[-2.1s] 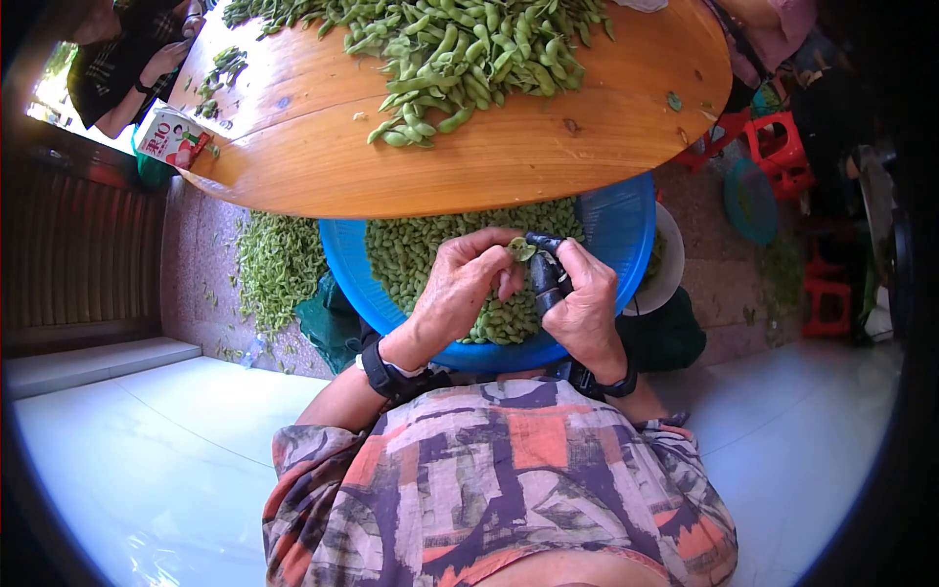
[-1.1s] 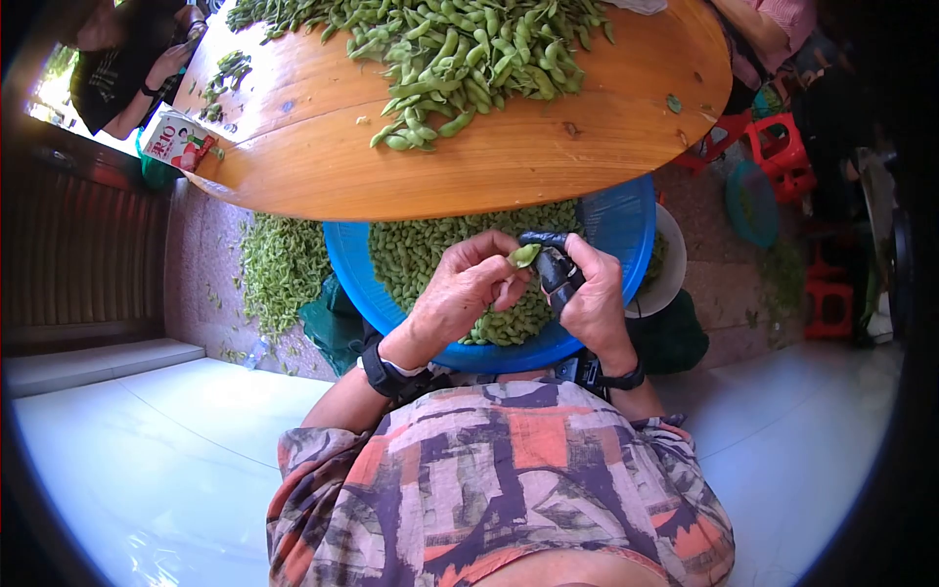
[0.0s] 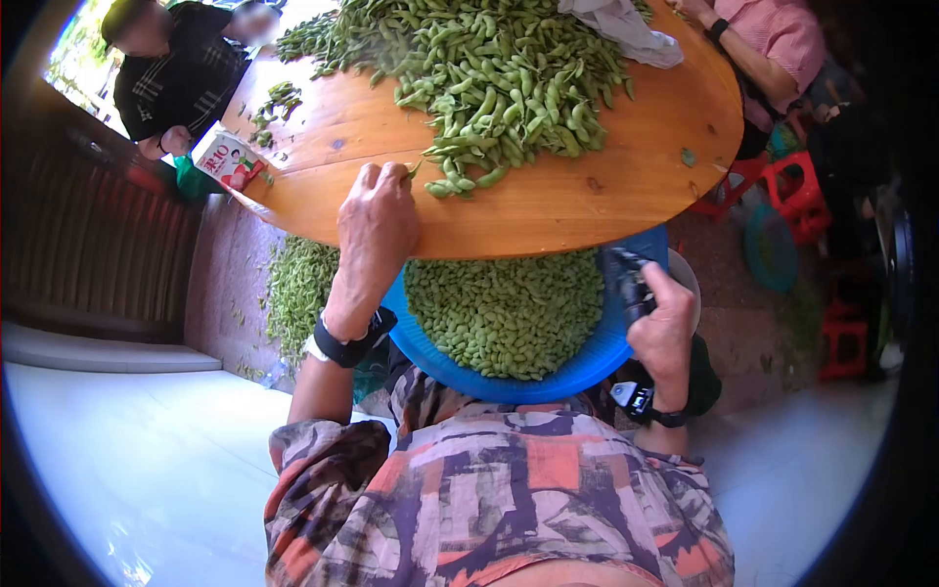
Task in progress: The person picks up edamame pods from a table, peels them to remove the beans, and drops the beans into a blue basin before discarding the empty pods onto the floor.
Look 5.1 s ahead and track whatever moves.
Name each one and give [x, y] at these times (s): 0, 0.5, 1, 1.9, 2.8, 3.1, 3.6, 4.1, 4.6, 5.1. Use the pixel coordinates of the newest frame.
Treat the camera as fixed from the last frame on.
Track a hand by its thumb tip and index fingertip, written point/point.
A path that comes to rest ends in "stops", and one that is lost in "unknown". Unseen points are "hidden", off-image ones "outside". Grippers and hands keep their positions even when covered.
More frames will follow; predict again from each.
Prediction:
green edamame pod: [409, 173] [542, 261] [552, 282] [534, 289] hidden hidden hidden hidden hidden hidden
green edamame pod: hidden hidden hidden hidden hidden [557, 236] [565, 266] [566, 277] [565, 294] [547, 284]
left hand: [405, 180]/[404, 172] [530, 267]/[532, 277] [539, 290]/[538, 299] [536, 296]/[542, 303] [491, 184]/[493, 170] [544, 260]/[541, 236] [550, 284]/[546, 273] [560, 294]/[549, 289] [558, 302]/[544, 269] [551, 299]/[556, 281]
right hand: [635, 286]/[628, 259] [567, 274]/[543, 269] [574, 283]/[553, 283] [556, 311]/[554, 292] [708, 291]/[712, 258] [607, 272]/[589, 241] [588, 282]/[570, 274] [601, 281]/[575, 291] [587, 298]/[564, 297] [583, 317]/[570, 301]

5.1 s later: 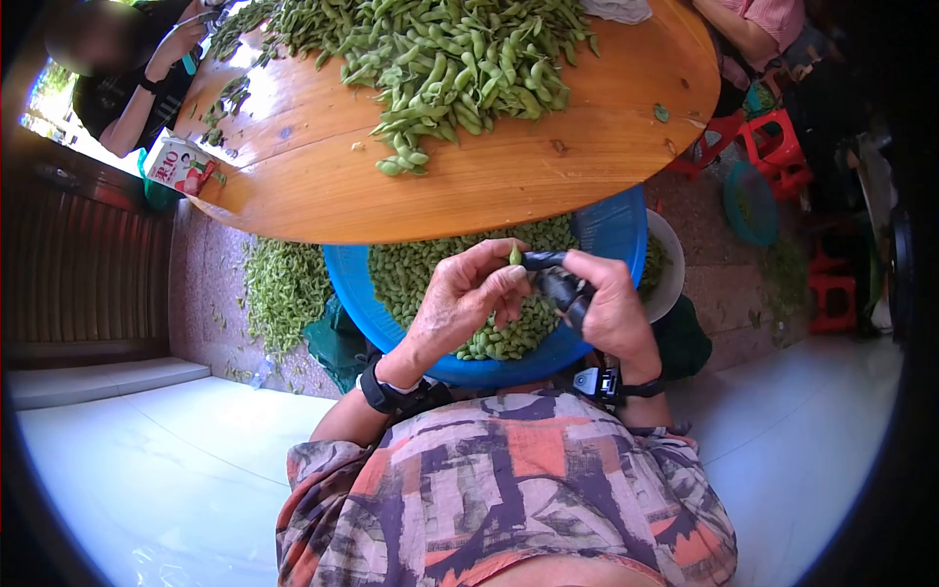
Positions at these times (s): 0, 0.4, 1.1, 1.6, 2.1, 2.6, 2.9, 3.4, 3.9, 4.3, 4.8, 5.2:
green edamame pod: [515, 258] [519, 278] [515, 276] [517, 284] [520, 284] [525, 282] [522, 281] [676, 243] hidden hidden hidden hidden
green edamame pod: hidden hidden hidden hidden hidden hidden hidden [385, 168] [377, 169] [407, 183] [520, 254] [524, 281]
left hand: [520, 275]/[525, 254] [522, 286]/[517, 294] [518, 278]/[527, 283] [522, 285]/[524, 300] [519, 281]/[520, 306] [523, 278]/[531, 303] [517, 286]/[531, 294] [495, 291]/[511, 283] [378, 184]/[366, 174] [406, 200]/[397, 182] [519, 267]/[501, 255] [522, 288]/[495, 270]
right hand: [558, 291]/[542, 275] [524, 277]/[516, 251] [529, 277]/[524, 246] [525, 273]/[523, 240] [523, 276]/[512, 250] [534, 271]/[518, 250] [543, 266]/[527, 243] [702, 241]/[696, 233] [692, 247]/[686, 222] [580, 260]/[562, 235] [542, 275]/[525, 261] [553, 273]/[531, 283]

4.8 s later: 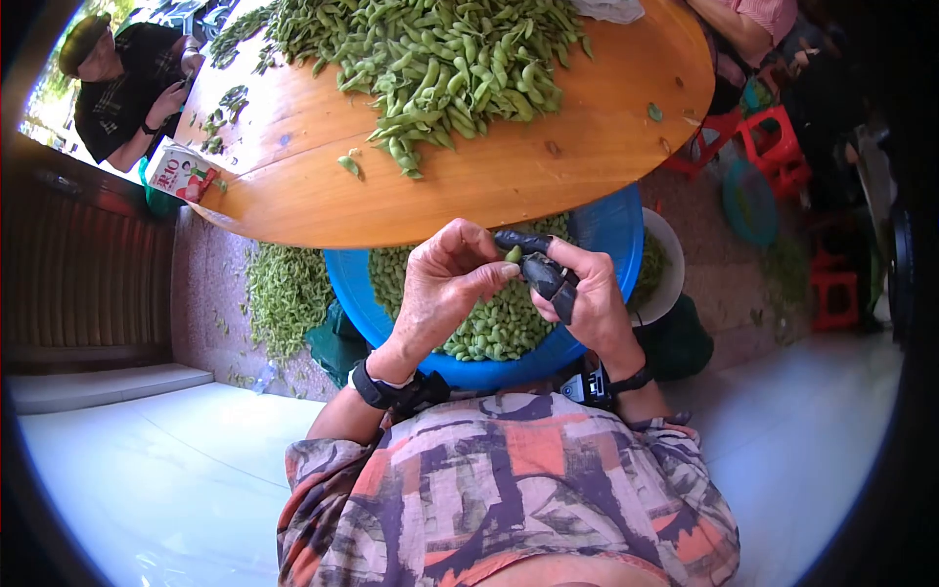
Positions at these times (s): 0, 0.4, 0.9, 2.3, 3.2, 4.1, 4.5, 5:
green edamame pod: [514, 255] [519, 282] hidden hidden hidden hidden hidden hidden
green edamame pod: [349, 164] [349, 164] [349, 164] hidden [520, 256] [532, 266] [537, 270] hidden
left hand: [513, 268]/[495, 257] [517, 289]/[489, 271] [491, 298]/[490, 284] [336, 164]/[346, 149] [501, 268]/[490, 235] [481, 287]/[490, 276] [515, 304]/[518, 259] [386, 162]/[401, 148]
right hand: [536, 275]/[519, 263] [548, 273]/[526, 284] [580, 283]/[566, 256] [724, 255]/[727, 235] [548, 270]/[517, 265] [576, 267]/[572, 244] [548, 277]/[538, 243] [716, 240]/[724, 222]

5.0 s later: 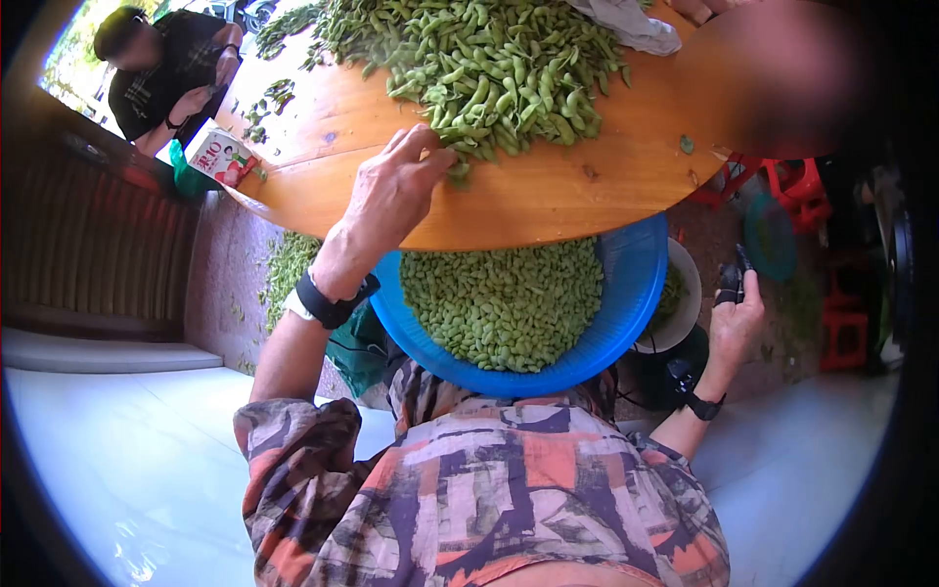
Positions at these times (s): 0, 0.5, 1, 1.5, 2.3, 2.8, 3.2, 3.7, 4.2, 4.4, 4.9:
green edamame pod: hidden [563, 251] [560, 289] [556, 294] [548, 289] [538, 274] [530, 275] [543, 278] [545, 279] [551, 288] [561, 302]
left hand: [433, 170]/[449, 158] [548, 266]/[553, 260] [543, 288]/[544, 293] [549, 296]/[545, 279] [544, 293]/[544, 282] [533, 274]/[553, 266] [530, 280]/[542, 279] [536, 294]/[548, 298] [537, 296]/[548, 286] [546, 302]/[551, 287] [540, 309]/[538, 322]
right hand: [734, 272]/[743, 255] [580, 279]/[567, 253] [582, 290]/[566, 289] [574, 315]/[566, 302] [571, 312]/[565, 298] [552, 314]/[555, 287] [555, 312]/[551, 281] [555, 296]/[553, 264] [554, 294]/[551, 263] [562, 294]/[555, 265] [574, 296]/[549, 283]

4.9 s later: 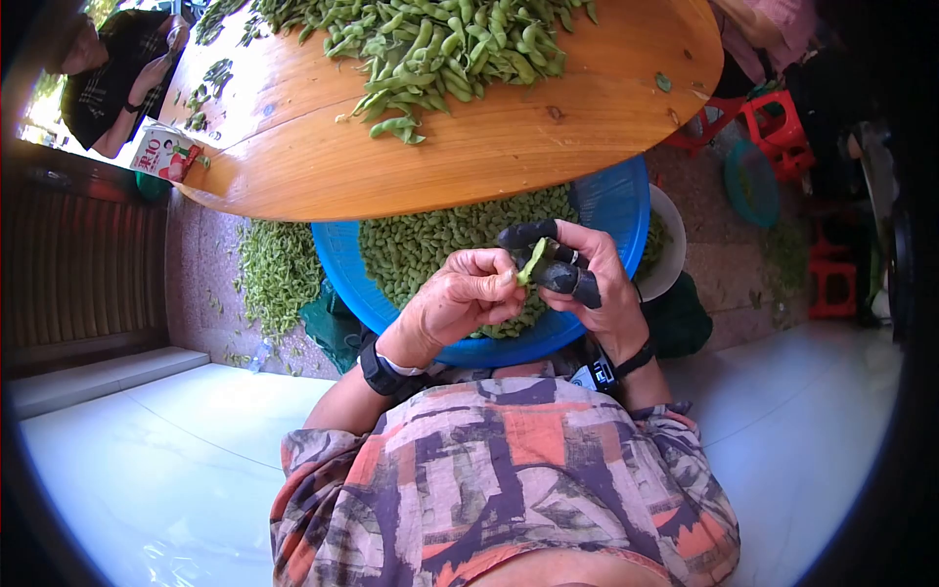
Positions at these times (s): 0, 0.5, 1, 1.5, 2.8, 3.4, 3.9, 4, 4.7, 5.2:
green edamame pod: [533, 261] [525, 247] [510, 237] [524, 257] hidden hidden hidden hidden hidden hidden
green edamame pod: [389, 125] [389, 125] [389, 125] [389, 125] [527, 227] [523, 241] [516, 246] [513, 246] [510, 235] [524, 233]
left hand: [509, 271]/[509, 285] [520, 271]/[506, 267] [502, 245]/[503, 268] [509, 263]/[517, 278] [509, 240]/[509, 245] [526, 265]/[514, 257] [507, 248]/[512, 276] [511, 252]/[512, 274] [505, 237]/[523, 243] [509, 241]/[514, 266]
right hand: [548, 253]/[518, 240] [530, 262]/[514, 228] [522, 258]/[516, 228] [537, 244]/[524, 224] [551, 235]/[529, 237] [546, 252]/[517, 235] [531, 264]/[523, 260] [528, 260]/[524, 242] [525, 246]/[521, 229] [537, 243]/[522, 231]

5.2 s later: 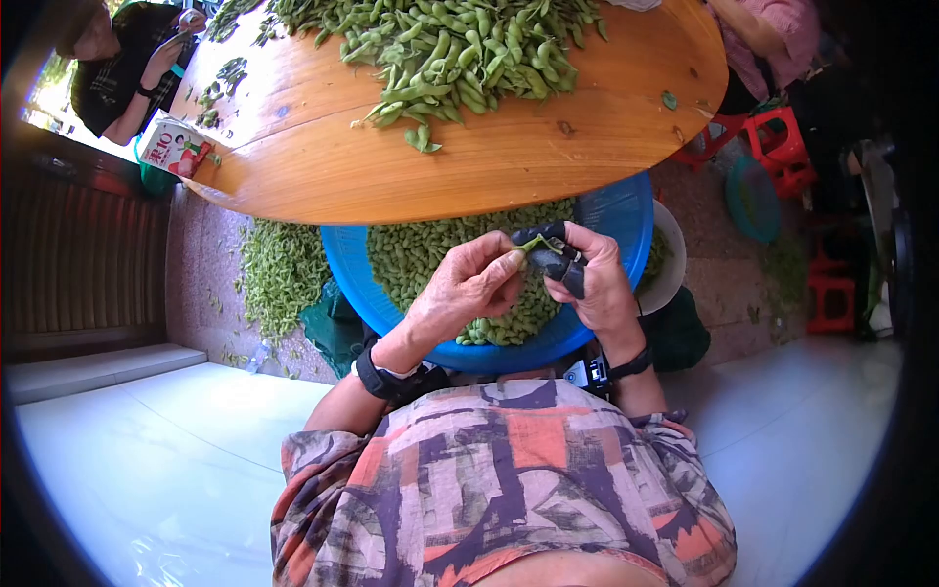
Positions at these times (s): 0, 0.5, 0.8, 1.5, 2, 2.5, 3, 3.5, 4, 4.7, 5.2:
green edamame pod: [533, 244] [524, 245] [584, 241] hidden hidden hidden hidden hidden hidden hidden hidden
green edamame pod: [423, 138] [423, 138] [423, 138] [418, 152] [544, 214] [549, 253] [538, 252] [554, 259] hidden hidden hidden
green edamame pod: hidden hidden hidden hidden [425, 133] [425, 133] [425, 133] [425, 133] [417, 144] [528, 241] [534, 256]
left hand: [518, 251]/[522, 276] [517, 254]/[517, 278] [522, 299]/[529, 289] [399, 158]/[401, 146] [527, 229]/[524, 219] [528, 252]/[532, 225] [512, 282]/[520, 236] [498, 273]/[520, 253] [419, 142]/[406, 131] [521, 259]/[517, 249] [526, 266]/[515, 250]
right hand: [545, 254]/[530, 242] [532, 262]/[520, 251] [661, 271]/[584, 234] [692, 255]/[687, 222] [570, 243]/[544, 242] [571, 263]/[543, 255] [554, 273]/[548, 253] [581, 267]/[558, 264] [707, 254]/[700, 212] [552, 255]/[534, 247] [561, 274]/[545, 265]

